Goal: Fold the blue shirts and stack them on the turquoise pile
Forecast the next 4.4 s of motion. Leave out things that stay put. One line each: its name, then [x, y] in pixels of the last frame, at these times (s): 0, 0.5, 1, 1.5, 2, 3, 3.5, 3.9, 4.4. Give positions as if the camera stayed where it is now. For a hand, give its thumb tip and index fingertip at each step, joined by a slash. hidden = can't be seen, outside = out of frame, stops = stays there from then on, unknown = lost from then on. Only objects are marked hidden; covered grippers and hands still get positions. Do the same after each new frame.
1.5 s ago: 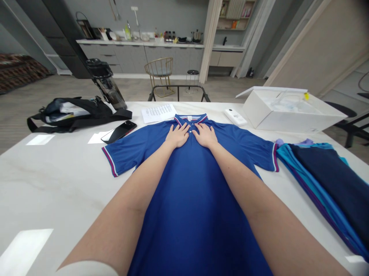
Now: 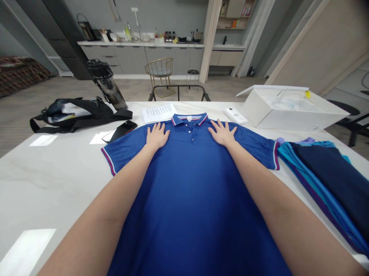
blue polo shirt with striped trim: [191, 193] [191, 193] [191, 193] [191, 193] [191, 193] [191, 193] [191, 193] [191, 193] [203, 192]
left hand: [169, 130]/[165, 123] [185, 156]/[181, 145] [189, 208]/[186, 184] outside/[165, 261] outside outside outside [199, 161]/[203, 158] [224, 123]/[224, 121]
right hand: [209, 127]/[211, 121] [202, 151]/[206, 140] [211, 195]/[212, 175] outside/[241, 252] outside outside outside [261, 167]/[256, 164] [264, 137]/[261, 137]

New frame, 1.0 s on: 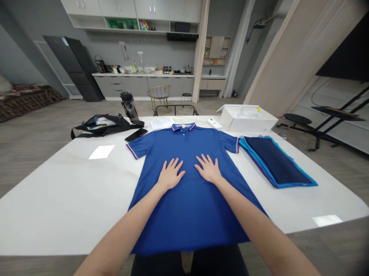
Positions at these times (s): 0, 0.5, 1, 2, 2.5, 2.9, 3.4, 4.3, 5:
left hand: [183, 172]/[182, 162] [173, 213]/[171, 195] [167, 221]/[170, 205] [175, 221]/[176, 203] [172, 235]/[180, 226] [189, 146]/[191, 146] [206, 129]/[206, 127] unknown
right hand: [196, 165]/[198, 157] [214, 207]/[212, 190] [221, 225]/[214, 208] [221, 224]/[216, 207] [249, 222]/[245, 215] [225, 150]/[224, 149] [230, 135]/[230, 136] [195, 119]/[194, 121] [198, 126]/[199, 126]

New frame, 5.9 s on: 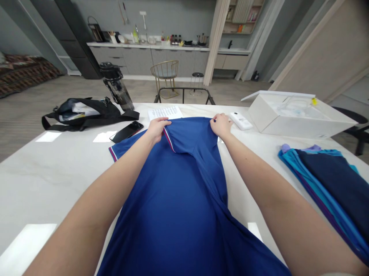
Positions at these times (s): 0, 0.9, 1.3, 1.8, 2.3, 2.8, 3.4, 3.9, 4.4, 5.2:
blue polo shirt with striped trim: [182, 198] [186, 229] [178, 236] [182, 246] outside [174, 260] outside [179, 271] [179, 260] [176, 227]
left hand: [172, 125]/[169, 119] [187, 182]/[192, 170] [207, 241]/[211, 223] outside/[257, 264] outside outside outside outside outside outside
right hand: [213, 121]/[213, 122] [211, 178]/[209, 172] [228, 232]/[230, 225] outside unknown

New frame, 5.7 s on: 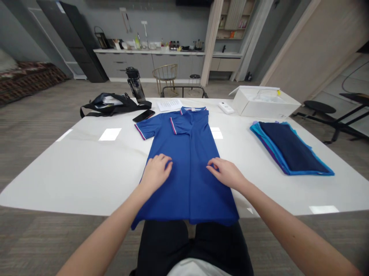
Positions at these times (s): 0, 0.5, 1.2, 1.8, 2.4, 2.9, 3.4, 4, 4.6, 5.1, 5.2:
blue polo shirt with striped trim: [183, 163] [183, 163] [177, 146] [176, 142] [187, 159] [187, 155] [195, 148] [195, 150] [194, 162] [195, 166] [196, 166]
left hand: [170, 163]/[171, 162] [162, 130]/[163, 128] [151, 120]/[150, 118] [158, 106]/[155, 109] [181, 116]/[183, 114] [176, 114]/[175, 113] [182, 105]/[182, 107] [180, 108]/[181, 104] [191, 141]/[186, 142] [183, 167]/[180, 169] [180, 173]/[179, 173]
right hand: [208, 166]/[208, 167] [181, 128]/[183, 131] [160, 114]/[159, 115] [172, 105]/[171, 105] [197, 126]/[201, 129] [200, 127]/[201, 128] [211, 106]/[211, 106] [205, 113]/[206, 109] [196, 138]/[189, 136] [191, 154]/[188, 154] [193, 154]/[189, 154]

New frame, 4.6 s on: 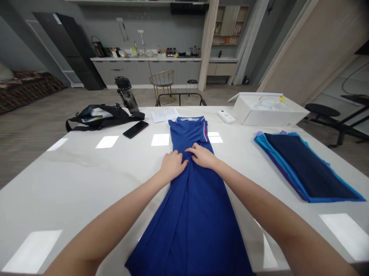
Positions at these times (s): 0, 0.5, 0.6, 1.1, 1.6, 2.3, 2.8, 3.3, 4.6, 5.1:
blue polo shirt with striped trim: [191, 188] [193, 193] [193, 194] [195, 195] [199, 209] [203, 237] [202, 232] [203, 217] [202, 214] [201, 212]
left hand: [188, 160]/[183, 161] [178, 197]/[175, 198] [174, 207]/[173, 204] [165, 257]/[170, 247] outside outside outside outside outside outside
right hand: [194, 155]/[186, 152] [188, 177]/[184, 178] [190, 179]/[186, 179] [188, 213]/[184, 212] [192, 244]/[186, 241] outside outside outside outside outside

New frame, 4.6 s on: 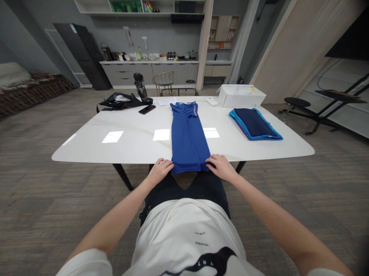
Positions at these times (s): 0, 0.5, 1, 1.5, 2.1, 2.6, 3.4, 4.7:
blue polo shirt with striped trim: [188, 135] [188, 135] [188, 135] [187, 129] [187, 129] [188, 127] [187, 126] [186, 121]
left hand: [169, 166]/[174, 167] [167, 171]/[174, 170] [172, 166]/[176, 166] [178, 138]/[175, 139] [176, 131]/[175, 132] [181, 118]/[179, 119] [179, 109]/[179, 108] [184, 107]/[183, 105]
right hand: [209, 164]/[206, 162] [211, 164]/[206, 162] [210, 164]/[207, 164] [204, 141]/[205, 144] [204, 130]/[205, 134] [201, 121]/[202, 123] [197, 110]/[198, 112] [186, 105]/[188, 104]

